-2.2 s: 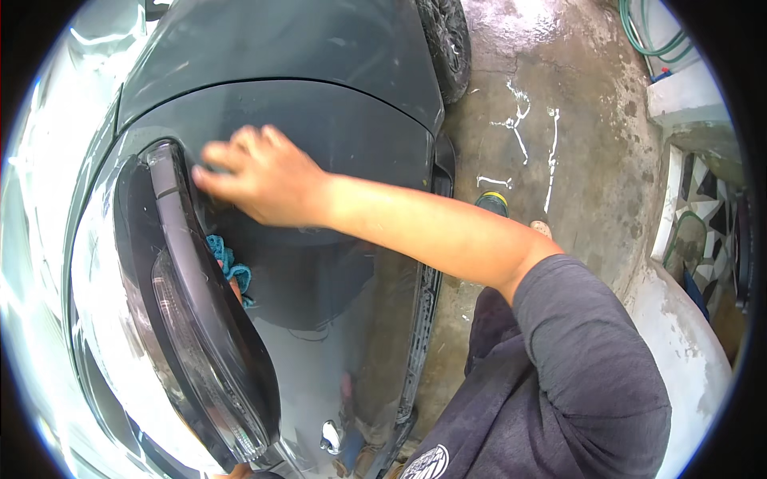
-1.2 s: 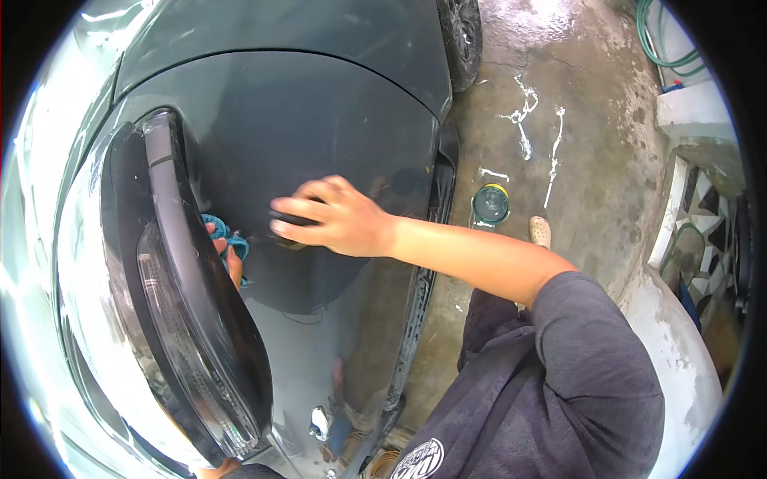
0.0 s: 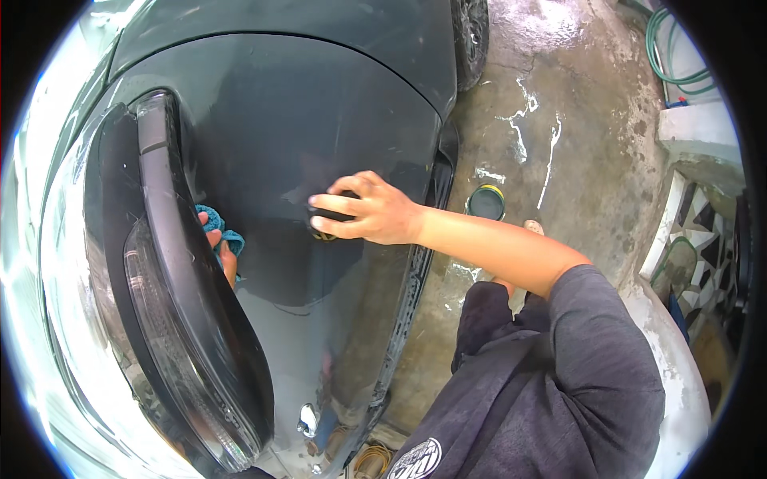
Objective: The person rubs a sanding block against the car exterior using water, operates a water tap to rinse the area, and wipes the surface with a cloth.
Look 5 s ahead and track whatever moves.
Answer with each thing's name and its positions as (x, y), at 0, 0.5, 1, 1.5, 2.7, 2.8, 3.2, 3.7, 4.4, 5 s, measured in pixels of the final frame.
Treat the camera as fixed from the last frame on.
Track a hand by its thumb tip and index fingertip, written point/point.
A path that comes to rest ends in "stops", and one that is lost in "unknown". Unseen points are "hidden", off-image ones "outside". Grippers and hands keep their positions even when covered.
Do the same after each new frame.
black and yellow sanding block: (332, 214) (308, 212) (265, 195) (284, 217) (256, 203) (317, 217) (527, 221) (647, 258) outside outside
teal microfiber cloth: (222, 235) (223, 234) (222, 229) (220, 234) (220, 235) (222, 235) (304, 218) (411, 185) (567, 64) outside
left hand: (224, 246)/(217, 232) (227, 243)/(222, 232) (224, 242)/(216, 225) (222, 246)/(216, 231) (219, 241)/(219, 215) (220, 237)/(222, 212) (292, 213)/(298, 207) (406, 185)/(407, 179) (540, 12)/(527, 1) outside
right hand: (327, 223)/(308, 223) (309, 222)/(286, 222) (290, 205)/(262, 211) (298, 230)/(279, 224) (273, 222)/(253, 216) (322, 229)/(306, 221) (530, 238)/(525, 217) (644, 262)/(653, 249) outside outside

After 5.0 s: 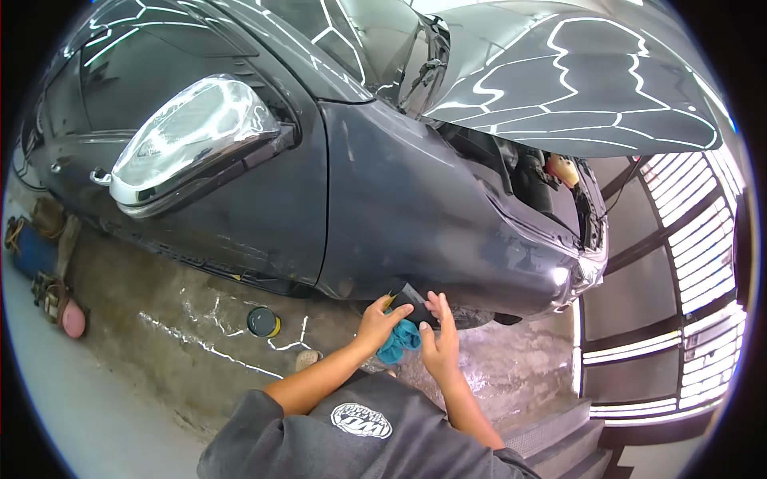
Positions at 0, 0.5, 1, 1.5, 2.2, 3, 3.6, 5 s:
black and yellow sanding block: (411, 303) (396, 302) (366, 284) (331, 273) (295, 210) (308, 179) (286, 175) (280, 190)
teal microfiber cloth: (399, 340) (387, 343) (360, 327) (341, 312) (369, 231) (296, 42) (288, 47) (285, 54)
left hand: (409, 307)/(407, 302) (394, 310)/(394, 302) (346, 290)/(350, 282) (325, 272)/(325, 269) (314, 211)/(284, 197) (308, 170)/(293, 165) (303, 163)/(286, 161) (296, 179)/(277, 179)
right hand: (421, 327)/(437, 296) (403, 313)/(411, 293) (373, 294)/(380, 275) (346, 286)/(353, 260) (364, 216)/(358, 205) (286, 16)/(278, 18) (295, 10)/(284, 11) (287, 18)/(283, 21)

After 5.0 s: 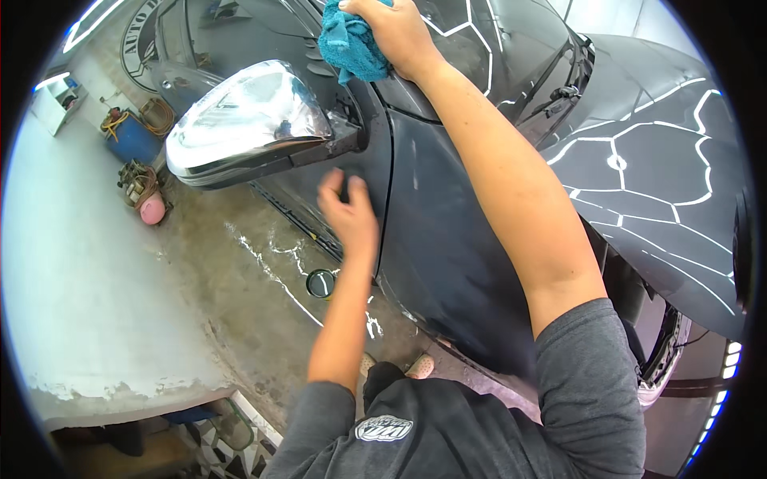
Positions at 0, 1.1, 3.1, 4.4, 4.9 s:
black and yellow sanding block: (343, 188) (375, 198) (375, 221) (373, 226) (365, 224)
teal microfiber cloth: (352, 42) (362, 39) (367, 62) (365, 36) (390, 31)
left hand: (362, 182)/(344, 174) (385, 196)/(367, 181) (385, 228)/(371, 213) (384, 231)/(371, 215) (379, 228)/(365, 210)
right hand: (351, 0)/(351, 3) outside outside/(338, 1) (364, 8)/(367, 8) outside

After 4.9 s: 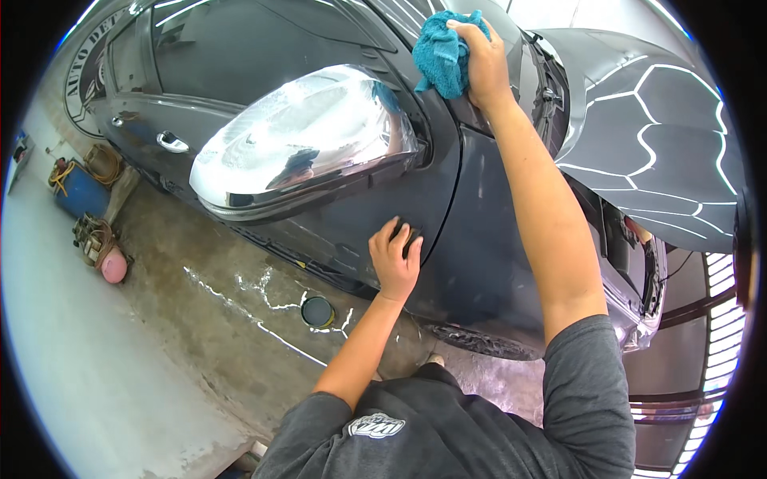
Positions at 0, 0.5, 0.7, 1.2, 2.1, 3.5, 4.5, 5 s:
black and yellow sanding block: (405, 238) (422, 229) (425, 230) (417, 245) (366, 211) (330, 208) (384, 331) (358, 322)
teal microfiber cloth: (445, 54) (441, 58) (440, 62) (439, 61) (442, 58) (436, 60) (555, 155) (525, 118)
left hand: (418, 240)/(406, 225) (437, 236)/(428, 221) (439, 234)/(429, 219) (429, 244)/(419, 231) (382, 206)/(361, 198) (345, 198)/(329, 200) (404, 332)/(382, 311) (370, 339)/(357, 302)
right hand: (458, 25)/(448, 21) (455, 23)/(445, 22) (455, 21)/(442, 22) (457, 22)/(445, 22) (458, 23)/(446, 23) (449, 29)/(439, 24) (525, 134)/(523, 114) (480, 133)/(521, 104)

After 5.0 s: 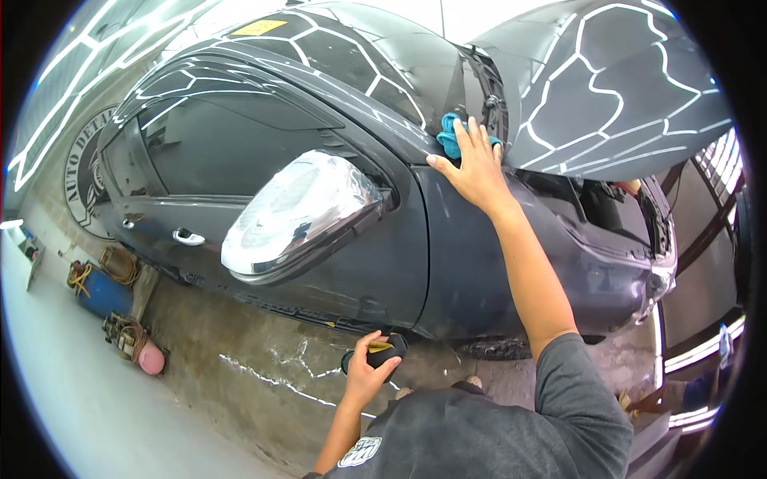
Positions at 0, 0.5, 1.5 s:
black and yellow sanding block: (386, 351) (394, 337) (414, 98)
left hand: (398, 361)/(379, 333) (404, 351)/(394, 314) (437, 59)/(412, 34)
right hand: (431, 162)/(458, 123) (452, 345)/(446, 337) (470, 407)/(467, 414)

